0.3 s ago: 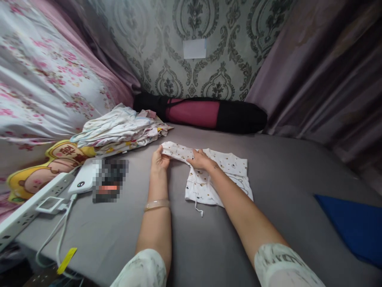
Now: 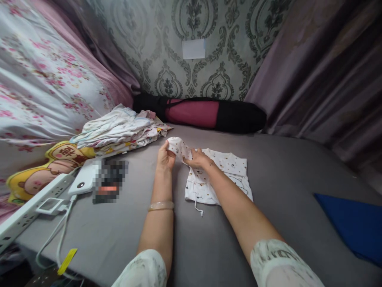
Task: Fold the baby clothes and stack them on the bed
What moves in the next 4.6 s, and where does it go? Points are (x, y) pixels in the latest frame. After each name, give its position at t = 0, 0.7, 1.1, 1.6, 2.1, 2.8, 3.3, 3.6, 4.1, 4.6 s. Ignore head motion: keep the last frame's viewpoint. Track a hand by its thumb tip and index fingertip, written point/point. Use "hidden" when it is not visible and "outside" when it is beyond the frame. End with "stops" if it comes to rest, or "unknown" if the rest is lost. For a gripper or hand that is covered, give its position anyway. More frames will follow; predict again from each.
white patterned baby shirt: (215, 175) (217, 179) (218, 180) (218, 178) (219, 179) (218, 178) (218, 179) (219, 179) (218, 179) (221, 181)
left hand: (169, 139)/(174, 138) (217, 151)/(220, 155) (200, 158)/(205, 151) (201, 161)/(202, 154) (211, 163)/(209, 156) (211, 163)/(205, 155) (218, 167)/(216, 159) (213, 161)/(211, 152) (211, 165)/(206, 156) (202, 178)/(201, 169)
right hand: (183, 161)/(192, 149) (231, 155)/(221, 157) (226, 164)/(223, 156) (232, 166)/(230, 155) (213, 167)/(213, 158) unknown

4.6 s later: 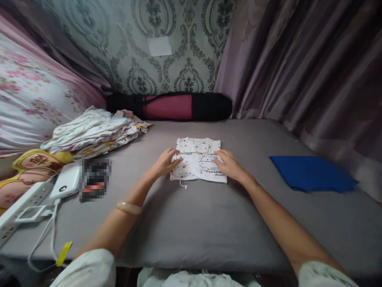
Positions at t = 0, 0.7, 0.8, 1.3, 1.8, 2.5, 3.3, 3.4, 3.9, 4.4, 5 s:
white patterned baby shirt: (199, 159) (199, 160) (198, 160) (199, 153) (199, 149) stops
left hand: (182, 159)/(182, 153) (174, 180)/(175, 185) (174, 180)/(174, 184) (175, 161)/(178, 158) (177, 144)/(180, 142) (180, 139)/(182, 138) (179, 138)/(177, 136) (183, 138)/(182, 136) (195, 145)/(194, 141) (195, 144)/(193, 139) (194, 145)/(188, 139)
right hand: (215, 159)/(212, 153) (229, 183)/(221, 182) (230, 182)/(220, 181) (225, 163)/(221, 162) (220, 146)/(217, 142) (218, 141)/(217, 139) (220, 138)/(218, 140) (217, 138)/(214, 138) (198, 147)/(194, 141) (198, 147)/(197, 140) (200, 147)/(201, 141)

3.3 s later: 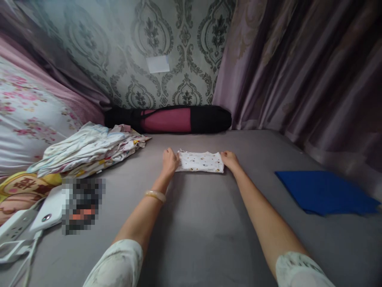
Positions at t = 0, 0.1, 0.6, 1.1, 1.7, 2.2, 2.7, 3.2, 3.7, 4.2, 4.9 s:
left hand: (178, 153)/(175, 151) (182, 153)/(180, 151) (194, 161)/(193, 156) (195, 160)/(193, 153) (193, 160)/(187, 154) (189, 159)/(183, 153) (184, 157)/(183, 153) (180, 158)/(181, 153) (176, 158)/(177, 153) (167, 153)/(168, 150) (178, 151)/(181, 149)
right hand: (220, 152)/(218, 153) (217, 153)/(215, 151) (197, 163)/(194, 156) (197, 163)/(196, 155) (200, 162)/(201, 155) (207, 159)/(213, 153) (208, 158)/(211, 153) (206, 158)/(211, 153) (190, 162)/(191, 156) (173, 160)/(177, 153) (183, 158)/(185, 151)

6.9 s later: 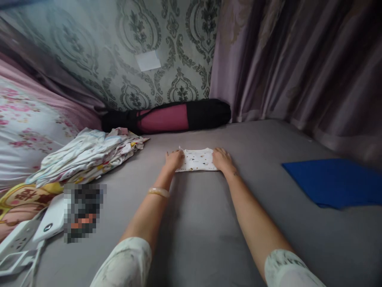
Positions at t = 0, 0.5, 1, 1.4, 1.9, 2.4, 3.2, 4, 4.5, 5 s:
left hand: (183, 155)/(184, 154) (179, 155)/(182, 153) (177, 145)/(178, 143) (171, 161)/(177, 160) (173, 169)/(181, 164) (193, 164)/(191, 156) (194, 165)/(191, 157) (190, 163)/(182, 157) (183, 163)/(177, 157) (176, 161)/(172, 160)
right hand: (214, 153)/(213, 152) (219, 152)/(216, 150) (221, 146)/(217, 143) (224, 157)/(216, 157) (219, 160)/(211, 159) (194, 167)/(193, 156) (197, 165)/(198, 156) (203, 161)/(209, 154) (208, 160)/(215, 152) (220, 154)/(219, 154)

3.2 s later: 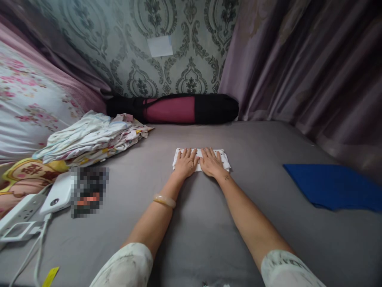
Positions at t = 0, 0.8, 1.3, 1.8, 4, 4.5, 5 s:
white patterned baby shirt: (201, 159) (201, 160) (199, 161) (203, 162) (373, 190) (360, 191) (347, 190)
left hand: (198, 158)/(196, 150) (194, 156)/(187, 149) (188, 155)/(181, 149) (181, 152)/(176, 151) (316, 178)/(311, 176) (308, 182)/(303, 181) (285, 185)/(286, 189)
right hand: (201, 158)/(202, 150) (207, 155)/(213, 149) (212, 154)/(220, 148) (225, 150)/(223, 150) outside outside (335, 170)/(341, 168)

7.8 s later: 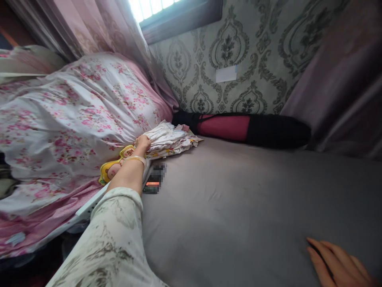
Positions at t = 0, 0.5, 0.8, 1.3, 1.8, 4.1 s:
cream baby top with blue trim: (160, 136) (172, 133) (191, 140) (237, 157) (250, 168) (277, 173)
left hand: (153, 141)/(150, 143) (169, 118)/(169, 118) (191, 110)/(190, 108) (244, 126)/(245, 113) (248, 139)/(252, 125) (247, 146)/(241, 147)

